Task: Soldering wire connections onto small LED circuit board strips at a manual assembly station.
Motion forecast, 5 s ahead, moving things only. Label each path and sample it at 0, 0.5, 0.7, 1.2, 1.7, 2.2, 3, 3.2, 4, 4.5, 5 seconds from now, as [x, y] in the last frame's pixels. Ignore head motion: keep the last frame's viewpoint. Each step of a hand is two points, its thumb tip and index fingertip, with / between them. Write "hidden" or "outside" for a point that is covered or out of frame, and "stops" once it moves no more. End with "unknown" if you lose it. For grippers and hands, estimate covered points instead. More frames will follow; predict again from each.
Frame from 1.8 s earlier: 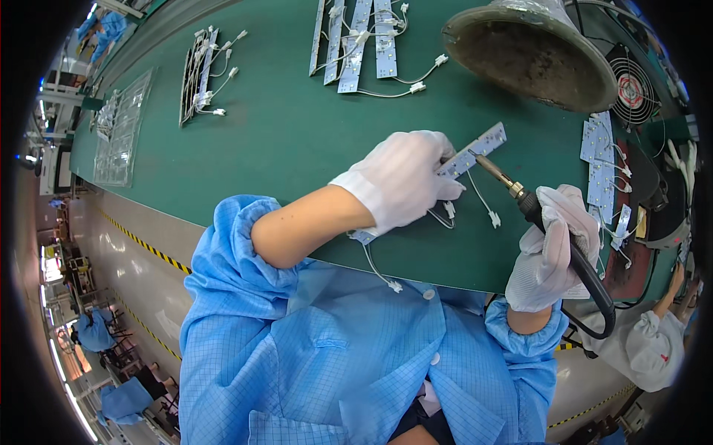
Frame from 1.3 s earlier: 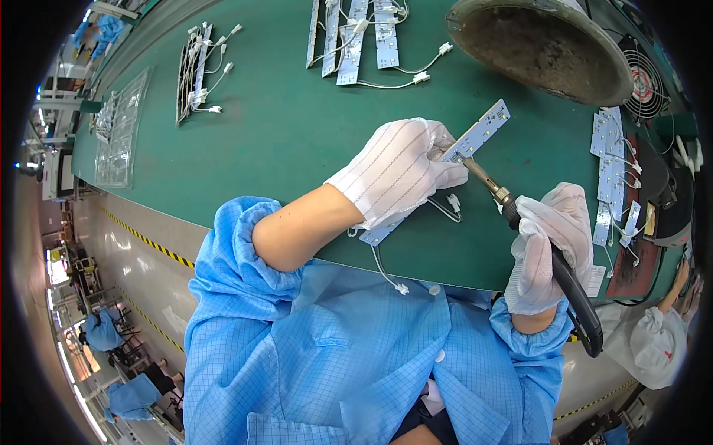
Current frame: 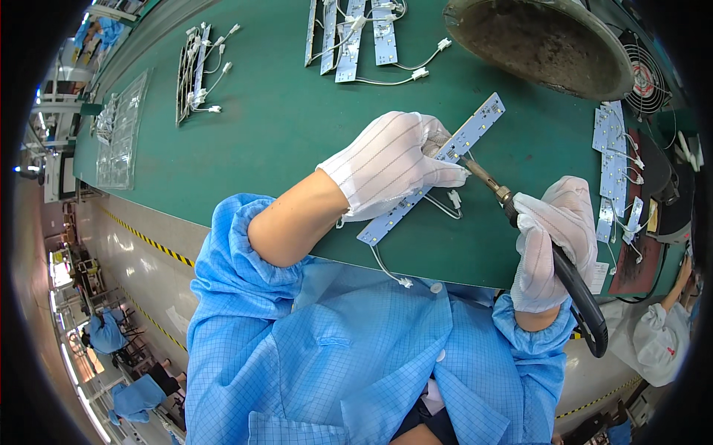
soldering iron with black handle: [518, 211] [553, 203] [548, 205] [533, 206] [542, 207] [536, 208] [546, 208] [552, 199] [551, 188] [546, 185] [544, 193]
LED strip with white wires: [433, 170] [417, 190] [412, 198] [415, 204] [415, 203] [413, 203] [412, 204] [409, 196] [187, 85] hidden hidden
LED strip with white wires: [311, 24] [311, 24] [311, 24] [311, 24] [311, 24] [311, 24] [311, 24] [311, 24] [311, 24] [311, 24] outside
left hand: [464, 179]/[432, 156] [478, 152]/[441, 108] [467, 172]/[451, 149] [465, 175]/[474, 165] [467, 172]/[470, 160] [469, 167]/[466, 147] [467, 170]/[453, 129] [423, 184]/[406, 125] [189, 80]/[190, 79] [322, 32]/[292, 22] [256, 17]/outside
right hand: [534, 226]/[530, 213] [561, 214]/[581, 200] [560, 214]/[575, 203] [550, 229]/[549, 209] [560, 228]/[556, 206] [554, 224]/[551, 202] [563, 224]/[561, 212] [577, 214]/[570, 204] [571, 193]/[562, 177] [562, 197]/[554, 174] [560, 202]/[554, 180]

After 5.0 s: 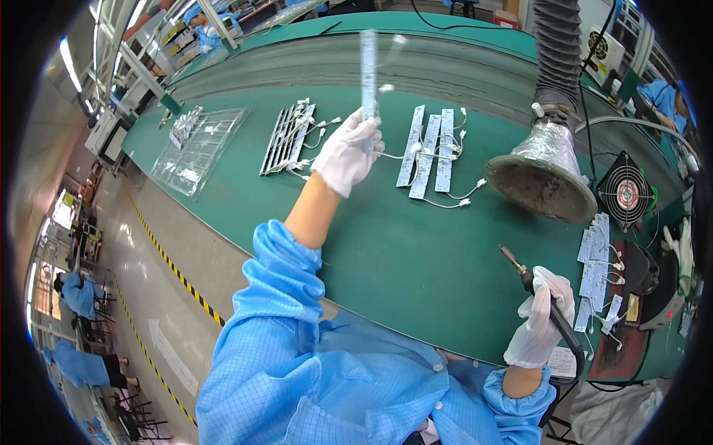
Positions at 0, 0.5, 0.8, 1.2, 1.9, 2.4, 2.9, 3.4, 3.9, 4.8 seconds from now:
soldering iron with black handle: [530, 284] [559, 281] [551, 288] [507, 290] [502, 288] [502, 289] [501, 289] [502, 292] [503, 292] [513, 290]
LED strip with white wires: [369, 95] [445, 251] [455, 257] [471, 254] [471, 253] [473, 253] [473, 252] [473, 252] [472, 250] [460, 263]
left hand: [373, 125]/[378, 109] [424, 261]/[426, 253] [453, 264]/[459, 257] [465, 262]/[464, 257] [466, 262]/[464, 253] [467, 261]/[465, 258] [469, 261]/[465, 258] [467, 262]/[465, 257] [468, 258]/[465, 255] [473, 262]/[468, 251]
right hand: [540, 288]/[538, 276] [566, 288]/[576, 282] [554, 295]/[565, 286] [519, 302]/[518, 286] [511, 302]/[511, 285] [511, 302]/[513, 282] [512, 302]/[510, 285] [512, 302]/[509, 287] [514, 304]/[512, 295] [523, 304]/[524, 289]

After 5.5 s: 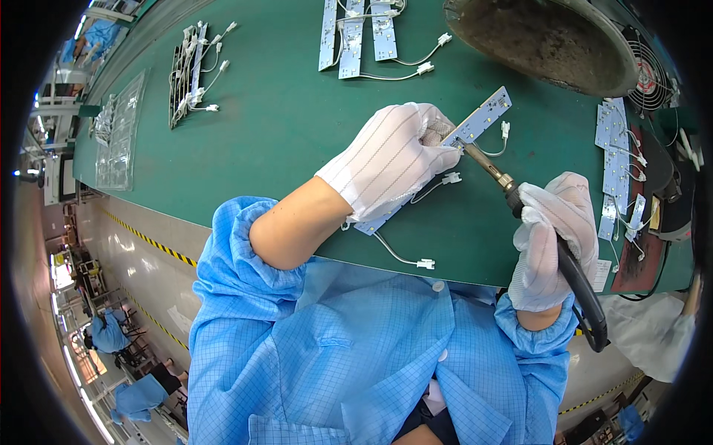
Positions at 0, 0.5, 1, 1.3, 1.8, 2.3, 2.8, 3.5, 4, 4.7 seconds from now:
soldering iron with black handle: [517, 201] [520, 204] [513, 203] [545, 202] [539, 202] [533, 200] [527, 198] [531, 200] [546, 199] [558, 199]
LED strip with white wires: [436, 161] [433, 158] [431, 159] [412, 174] [402, 193] [401, 197] [400, 196] [398, 192] [394, 181] [144, 94]
left hand: [451, 163]/[438, 141] [452, 154]/[437, 136] [449, 151]/[433, 138] [435, 175]/[396, 146] [466, 153]/[448, 133] [467, 153]/[452, 141] [467, 150]/[452, 136] [465, 151]/[446, 128] [437, 128]/[413, 76] [152, 86]/[148, 83]
right hand: [533, 220]/[531, 200] [532, 223]/[531, 204] [530, 221]/[526, 203] [565, 214]/[565, 205] [551, 212]/[558, 194] [554, 217]/[547, 193] [550, 215]/[544, 188] [552, 218]/[547, 198] [573, 213]/[561, 199] [572, 213]/[570, 195]

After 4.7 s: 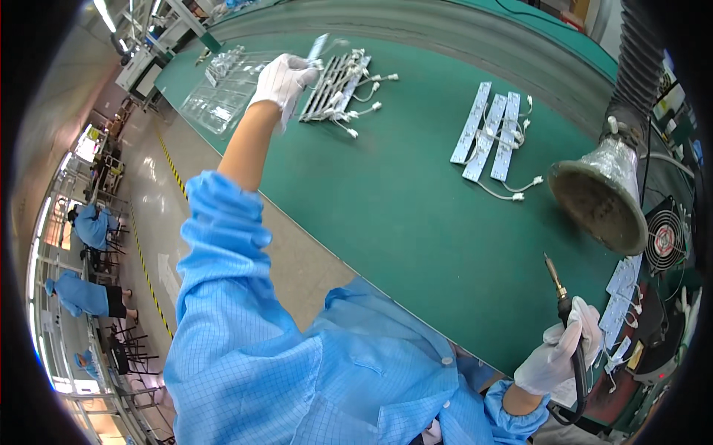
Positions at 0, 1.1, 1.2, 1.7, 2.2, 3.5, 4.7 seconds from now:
soldering iron with black handle: [566, 310] [567, 306] [566, 304] [570, 299] [575, 304] [537, 258] [533, 258]
bunch of wired LED strips: [335, 87] [338, 88] [339, 85] [421, 11] [426, 21] stops
left hand: [314, 75]/[307, 68] [331, 101]/[324, 77] [329, 94]/[326, 67] [428, 21]/[418, 10] [422, 12]/[415, 7] [400, 81]/[410, 82] [411, 84]/[414, 94]
right hand: [572, 322]/[575, 309] [573, 311]/[581, 295] [570, 312]/[574, 296] [575, 302]/[573, 293] [573, 311]/[576, 297] [528, 252]/[531, 257] [528, 249]/[531, 250]

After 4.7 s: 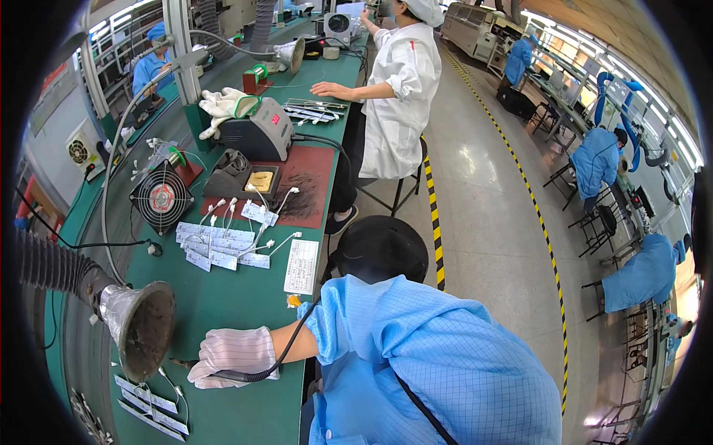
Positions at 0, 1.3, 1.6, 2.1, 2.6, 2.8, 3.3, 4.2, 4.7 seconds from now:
soldering iron with black handle: [214, 370] [222, 325] [208, 337] [205, 337] [208, 336] [206, 343] [203, 350] [195, 345] [221, 365]
LED strip with white wires: [150, 421] [150, 421] [150, 421] [150, 421] [150, 421] [150, 421] [137, 419] [197, 392] [199, 392]
left hand: outside outside/[154, 444] outside outside outside/[164, 444] [165, 438]/[154, 442] [158, 421]/[159, 424] [222, 410]/[209, 393] [213, 392]/[203, 384]
right hand: [208, 381]/[209, 373] [219, 331]/[218, 332] [210, 345]/[201, 330] [206, 343]/[198, 328] [212, 342]/[202, 331] [210, 349]/[198, 339] [213, 358]/[200, 354] [203, 358]/[187, 348] [222, 356]/[211, 353]

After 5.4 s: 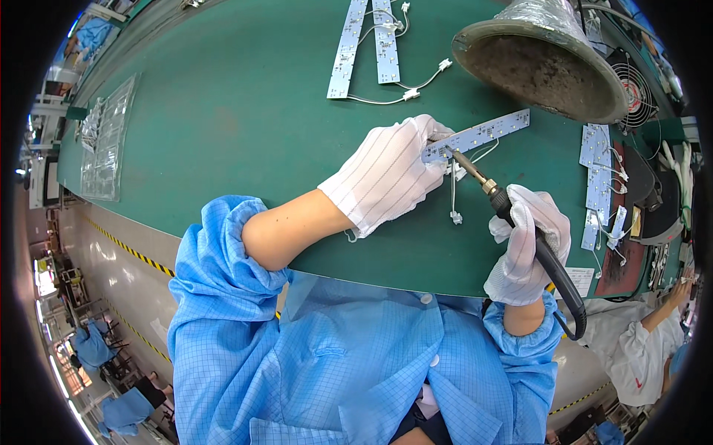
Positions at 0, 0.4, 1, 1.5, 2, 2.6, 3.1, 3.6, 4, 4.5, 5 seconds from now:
soldering iron with black handle: [502, 205] [509, 207] [497, 210] [532, 203] [510, 218] [502, 212] [511, 215] [503, 214] [535, 210] [518, 216] [509, 216]
LED strip with white wires: [446, 148] [445, 145] [447, 145] [424, 187] [431, 173] [429, 176] [429, 174] [426, 174] [400, 206] [392, 205] [390, 205]
left hand: [442, 169]/[441, 139] [437, 163]/[436, 138] [437, 161]/[436, 138] [426, 194]/[403, 145] [443, 171]/[430, 155] [444, 172]/[427, 155] [443, 171]/[430, 153] [442, 171]/[428, 152] [454, 183]/[431, 126] [454, 176]/[444, 149] [451, 174]/[440, 148]
right hand: [517, 214]/[519, 190] [528, 216]/[525, 190] [510, 223]/[511, 197] [541, 221]/[554, 199] [531, 228]/[528, 207] [521, 225]/[521, 202] [529, 228]/[530, 204] [517, 233]/[520, 210] [546, 223]/[554, 205] [533, 234]/[531, 209] [520, 230]/[522, 208]

